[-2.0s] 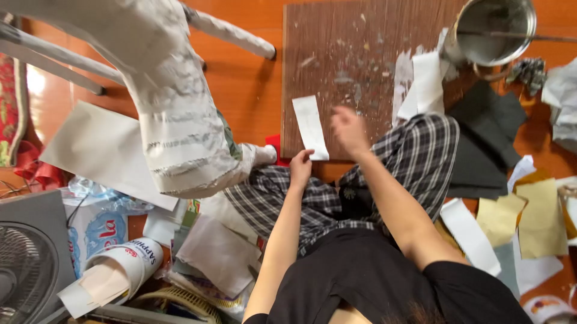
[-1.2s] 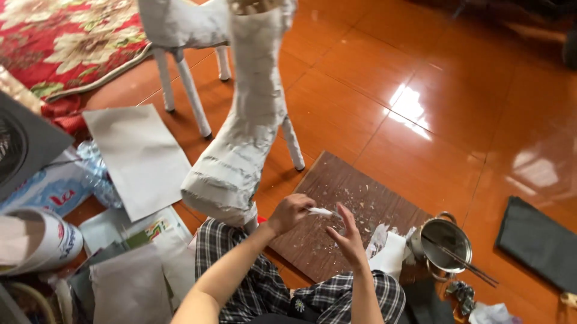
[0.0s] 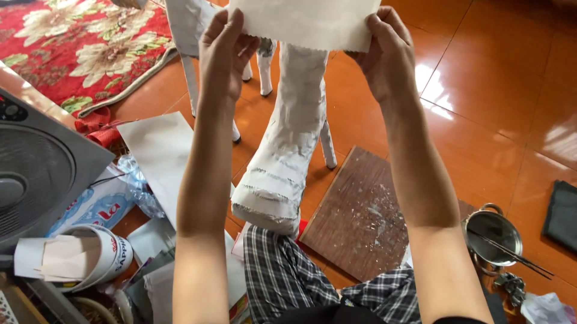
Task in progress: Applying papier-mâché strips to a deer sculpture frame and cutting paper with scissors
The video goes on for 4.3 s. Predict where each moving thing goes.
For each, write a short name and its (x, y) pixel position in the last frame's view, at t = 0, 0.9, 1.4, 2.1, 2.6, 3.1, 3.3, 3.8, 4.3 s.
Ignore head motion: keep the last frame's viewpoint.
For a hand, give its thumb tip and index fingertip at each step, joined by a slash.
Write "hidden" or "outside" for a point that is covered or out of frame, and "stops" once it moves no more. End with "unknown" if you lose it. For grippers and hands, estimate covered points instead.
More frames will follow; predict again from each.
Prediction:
papier-mâché deer with gold foil muzzle: (290, 135) (290, 135) (290, 135) (290, 135) (290, 135) (299, 120) (298, 116) (303, 127) (389, 103)
pasted white paper strip: (305, 20) (318, 23) (320, 26) (322, 32) (314, 32) (310, 29) (307, 15) (307, 15) hidden
left hand: (236, 16)/(241, 16) (272, 13)/(281, 19) (285, 16)/(290, 33) (290, 23)/(292, 25) (281, 31)/(282, 17) (267, 17)/(280, 10) (251, 50)/(269, 73) (296, 241)/(302, 237) (319, 245)/(324, 243)
right hand: (375, 19)/(368, 20) (355, 35)/(342, 42) (347, 37)/(335, 49) (358, 36)/(359, 35) (359, 18)/(360, 14) (326, 124)/(313, 107) (322, 125)/(318, 115) (334, 129)/(332, 123) (411, 151)/(422, 144)

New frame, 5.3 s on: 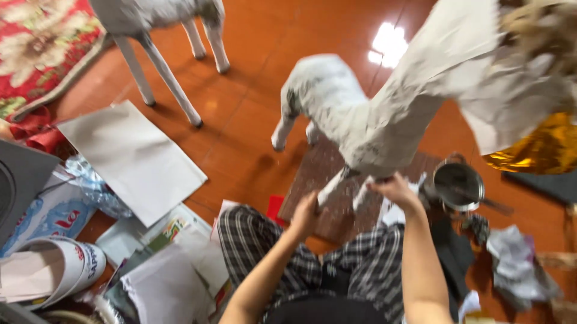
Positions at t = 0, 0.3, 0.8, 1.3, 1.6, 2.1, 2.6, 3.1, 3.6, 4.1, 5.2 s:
papier-mâché deer with gold foil muzzle: (370, 126) (393, 125) (386, 104) (392, 93) (417, 92) (417, 92) (402, 87) (404, 78) (398, 84) (403, 103) (403, 103)
left hand: (331, 209)/(322, 194) (316, 184)/(320, 166) (327, 166)/(324, 153) (325, 167)/(318, 144) (325, 133)/(325, 114) (345, 113)/(332, 90) (336, 153)/(334, 145) (339, 148)/(338, 136) (340, 149)/(336, 129) (241, 186)/(235, 178) (234, 231)/(226, 229)
right hand: (367, 189)/(368, 172) (376, 186)/(386, 172) (375, 166)/(382, 176) (372, 164)/(385, 153) (446, 127)/(438, 107) (526, 17)/(510, 27) outside outside (416, 100)/(439, 70) (404, 221)/(404, 216) (409, 217)/(409, 217)

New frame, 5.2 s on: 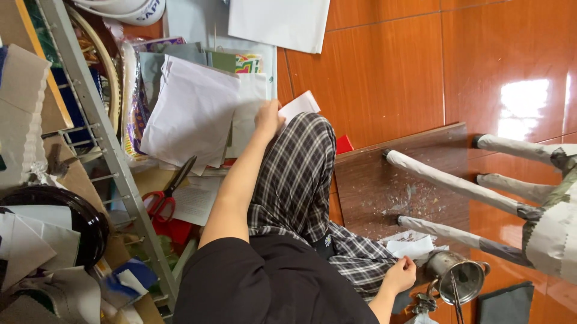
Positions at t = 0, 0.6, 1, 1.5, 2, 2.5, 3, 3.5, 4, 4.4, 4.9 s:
small stack of pale pink paper strips: (298, 107) (240, 92) (227, 101) stops
left hand: (281, 118)/(278, 109) (227, 92)/(225, 80) (278, 121)/(279, 109) (341, 186)/(345, 183) (330, 225)/(329, 219) (325, 223)/(325, 214) (319, 217)/(317, 212) (323, 220)/(328, 206) (333, 234)/(336, 218) (342, 244)/(338, 239) (330, 230)/(331, 223)
right hand: (406, 258)/(405, 258) (397, 259)/(398, 257) (389, 258)/(390, 256) (401, 267)/(402, 263) (408, 281)/(408, 275) (411, 286)/(413, 280) (411, 288)/(412, 282) (411, 287)/(412, 281) stops

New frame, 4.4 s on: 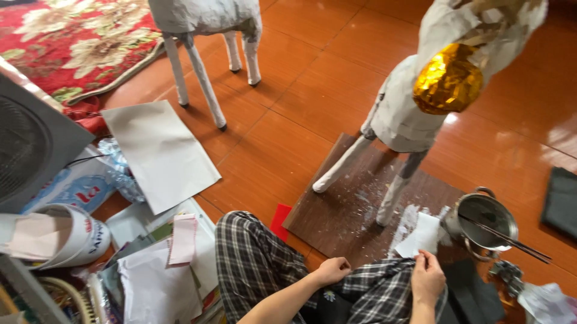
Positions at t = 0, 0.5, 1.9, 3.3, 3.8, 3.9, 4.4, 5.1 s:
damp white paper piece: (419, 236) (419, 236) (419, 236) (419, 236) (403, 233) (405, 234) (411, 232) (415, 229)
left hand: (350, 270)/(347, 270) (336, 268)/(332, 263) (318, 223)/(315, 218) (320, 266)/(316, 263) (316, 266)/(314, 264) (316, 267)/(313, 265) (320, 269)/(315, 266) (324, 256)/(321, 253)
right hand: (422, 255)/(420, 251) (422, 251)/(421, 248) (428, 253)/(429, 248) (435, 277)/(443, 272) (406, 240)/(412, 241) (411, 237)/(414, 236) (410, 238)/(423, 232) (409, 234)/(419, 232)

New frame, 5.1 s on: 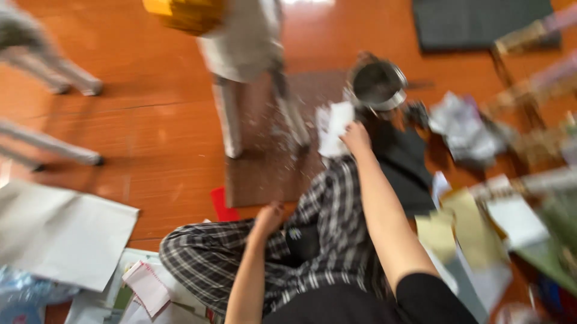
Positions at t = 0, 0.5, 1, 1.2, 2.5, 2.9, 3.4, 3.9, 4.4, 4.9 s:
folded white paper strip with zigzag edge: (436, 268) (436, 268) (437, 263) (421, 256) (270, 316) (268, 311) (273, 310) (239, 313) outside (218, 321)
black pinking shears: hidden hidden (415, 303) (415, 303) hidden hidden hidden (423, 243) outside outside
left hand: (283, 210)/(280, 207) (193, 218)/(186, 226) (199, 211)/(191, 214) (203, 215)/(198, 217) (295, 262)/(301, 240) (291, 259)/(293, 244) (296, 261)/(295, 241) (251, 254)/(244, 230) (218, 272)/(196, 240) (224, 274)/(210, 245)
right hand: (338, 136)/(345, 127) (394, 165)/(396, 163) (407, 240)/(412, 230) (414, 247)/(407, 232) outside (407, 263)/(406, 255) unknown

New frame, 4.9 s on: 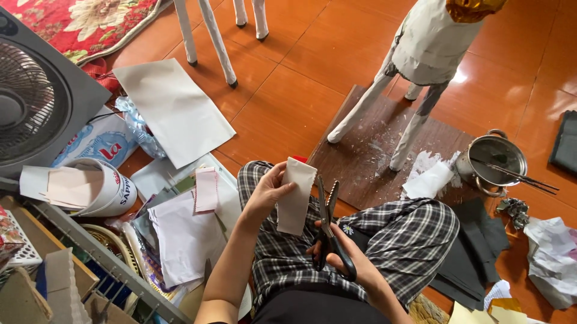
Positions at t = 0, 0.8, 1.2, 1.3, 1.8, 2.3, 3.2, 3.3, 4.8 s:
folded white paper strip with zigzag edge: (295, 196) (316, 222) (296, 191) (298, 184) (303, 178) (304, 176) (311, 188) (314, 188) (293, 221)
black pinking shears: (326, 225) (352, 211) (330, 225) (320, 227) (318, 219) (320, 221) (327, 222) (328, 220) hidden
left hand: (295, 186)/(295, 163) (320, 219)/(340, 201) (321, 184)/(298, 148) (322, 184)/(295, 149) (320, 185)/(294, 151) (311, 184)/(290, 152) (310, 190)/(312, 166) (315, 198)/(313, 167) (302, 196)/(305, 194)
right hand: (328, 255)/(315, 223) (332, 230)/(347, 202) (321, 254)/(321, 218) (312, 261)/(313, 222) (308, 254)/(311, 217) (309, 252)/(313, 219) (350, 241)/(311, 215) (354, 239)/(313, 214) unknown

